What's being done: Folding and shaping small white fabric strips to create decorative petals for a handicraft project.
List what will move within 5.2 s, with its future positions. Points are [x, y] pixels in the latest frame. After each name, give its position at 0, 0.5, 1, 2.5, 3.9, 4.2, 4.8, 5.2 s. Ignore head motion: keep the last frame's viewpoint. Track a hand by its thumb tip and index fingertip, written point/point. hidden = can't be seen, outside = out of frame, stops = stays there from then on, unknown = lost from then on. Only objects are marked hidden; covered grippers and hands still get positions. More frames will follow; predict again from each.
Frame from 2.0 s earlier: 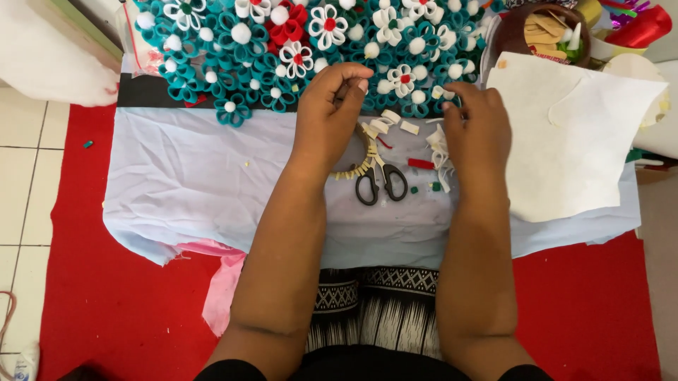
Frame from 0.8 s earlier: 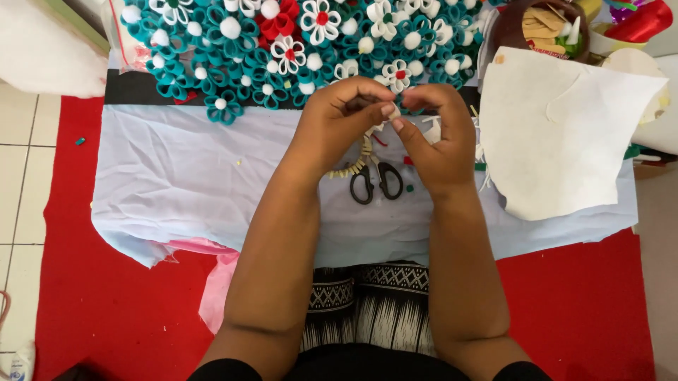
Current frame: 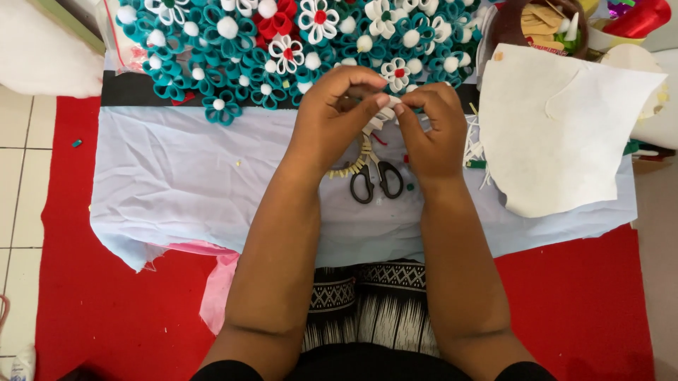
small white felt strip: hidden hidden hidden hidden hidden [459, 121] [399, 109] [396, 109]
left hand: [386, 98]/[385, 85] [347, 74]/[356, 65] [350, 75]/[358, 66] [350, 78]/[360, 68] [349, 81]/[358, 70] [364, 88]/[375, 81] [397, 113]/[399, 104] [395, 114]/[397, 106]
right hand: [399, 103]/[400, 104] [426, 105]/[424, 104] [471, 112]/[463, 94] [481, 108]/[470, 103] [441, 129]/[437, 133] [467, 118]/[461, 117] [407, 111]/[406, 107] [401, 113]/[401, 108]

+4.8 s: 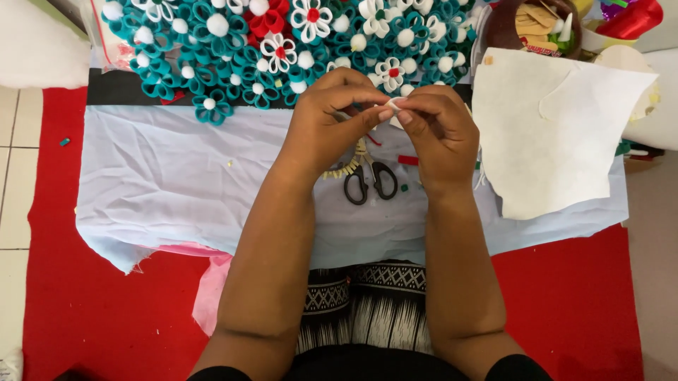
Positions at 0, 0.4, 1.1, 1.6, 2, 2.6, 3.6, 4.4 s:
thin red felt scrap: [374, 141] [374, 141] [374, 141] [374, 141] [376, 137] [468, 172] stops
small white felt strip: [393, 106] [390, 106] [394, 109] [370, 115] stops
left hand: [391, 110]/[393, 101] [389, 111]/[391, 103] [389, 113]/[388, 84] [347, 76]/[357, 68] [346, 77]/[358, 68] [347, 76]/[359, 67] [346, 76]/[357, 67] [338, 77]/[352, 67]
right hand: [401, 108]/[400, 104] [395, 110]/[395, 105] [404, 108]/[407, 97] [392, 136]/[386, 137] [387, 141]/[390, 144] [488, 161]/[485, 171] [490, 137]/[483, 141] [434, 142]/[431, 128]

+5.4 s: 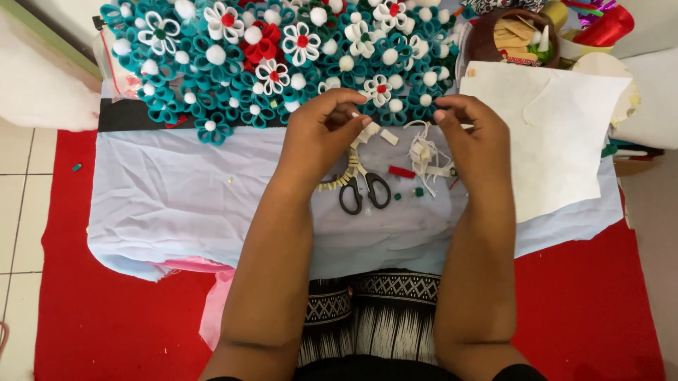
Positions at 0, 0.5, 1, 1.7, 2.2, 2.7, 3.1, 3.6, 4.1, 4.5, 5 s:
tapered white felt piece: [390, 172] [377, 189] stops
small white felt strip: hidden hidden [448, 143] [414, 130] [371, 127] [371, 118] [370, 117] [369, 119] [363, 109] [373, 120] [384, 115]
small white felt strip: hidden hidden hidden [415, 138] [377, 136] [379, 124] [383, 123] [383, 124] [391, 110] [378, 119] [391, 107]
left hand: [367, 119]/[366, 101] [370, 117]/[375, 105] [358, 106]/[365, 102] [371, 124]/[377, 111] [380, 134]/[386, 115] [374, 126]/[378, 110] [372, 125]/[376, 111] [373, 125]/[377, 112] [358, 106]/[366, 90] [364, 115]/[374, 90] [338, 107]/[350, 97]
right hand: [438, 112]/[437, 103] [412, 152]/[412, 139] [464, 143]/[442, 127] [428, 132]/[424, 126] [388, 129]/[383, 122] [385, 135]/[390, 98] [399, 125]/[399, 95] [391, 127]/[396, 101] [401, 115]/[401, 109] [387, 115]/[386, 105] [393, 116]/[394, 115]

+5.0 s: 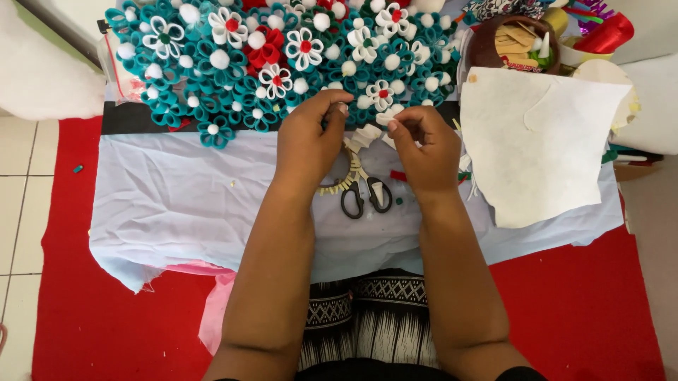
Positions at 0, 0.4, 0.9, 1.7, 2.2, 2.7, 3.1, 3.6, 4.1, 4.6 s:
small white felt rectangle: [389, 141] [389, 141] [389, 141] [389, 141] [387, 143] [363, 131] [359, 130] hidden hidden hidden
small white felt strip: [386, 119] [365, 125] [360, 130] [360, 132] [360, 132] hidden hidden hidden hidden hidden
small white felt strip: [393, 111] [369, 120] [370, 124] [371, 130] [371, 130] hidden hidden hidden hidden hidden
left hand: [340, 111]/[352, 101] [337, 111]/[344, 105] [322, 97]/[332, 89] [326, 115]/[329, 115] [337, 122]/[346, 114] [343, 124]/[348, 118] [338, 117]/[343, 113] stops
right hand: [394, 119]/[396, 118] [373, 125]/[371, 114] [374, 120]/[358, 111] [418, 135]/[405, 134] [395, 145]/[399, 145] [368, 135]/[371, 137] [378, 129]/[367, 133] [360, 142]/[361, 139] [368, 134]/[371, 132] [366, 135]/[363, 133]

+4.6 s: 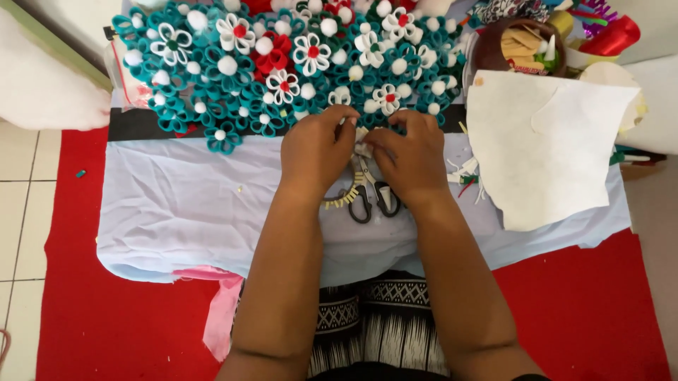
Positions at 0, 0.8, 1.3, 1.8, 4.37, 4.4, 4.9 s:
small white felt strip: hidden [425, 169] [426, 139] [389, 142] hidden hidden hidden
left hand: [351, 123]/[355, 120] [357, 122]/[366, 116] [362, 122]/[372, 116] [387, 148]/[395, 131] [369, 120]/[375, 126] stops
right hand: [374, 141]/[371, 139] [420, 176]/[424, 168] [425, 140]/[426, 134] [395, 140]/[399, 136] unknown

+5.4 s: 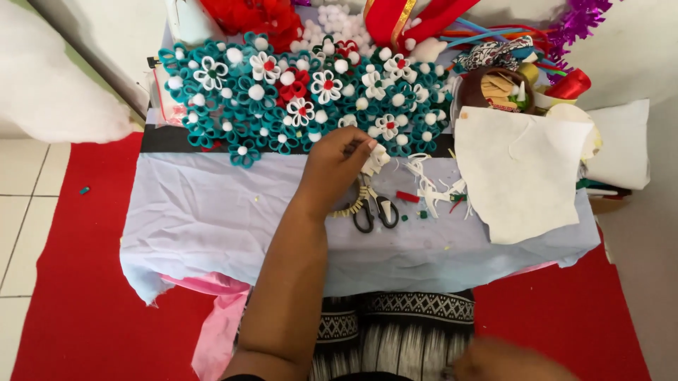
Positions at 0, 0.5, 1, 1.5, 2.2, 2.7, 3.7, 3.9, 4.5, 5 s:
small white felt strip: hidden [392, 148] [377, 144] [376, 143] [368, 153] hidden hidden hidden hidden hidden
small white felt strip: hidden hidden hidden hidden hidden hidden [402, 141] [385, 141] [376, 147] [379, 149]
left hand: [373, 142]/[372, 153] [365, 135]/[367, 135] [377, 141]/[377, 136] [370, 141]/[369, 139] [360, 136]/[363, 133] [362, 138]/[364, 134] [380, 148]/[385, 135] [383, 153]/[387, 141] [378, 145]/[377, 142] [377, 141]/[376, 145]
right hand: [456, 380]/outside [400, 143]/[391, 144] [383, 143]/[380, 143] [382, 142]/[381, 143] [371, 155]/[378, 162] [422, 161]/[424, 155] [399, 150]/[400, 150] [386, 150]/[381, 151] [380, 153]/[374, 150] [376, 151]/[375, 149]

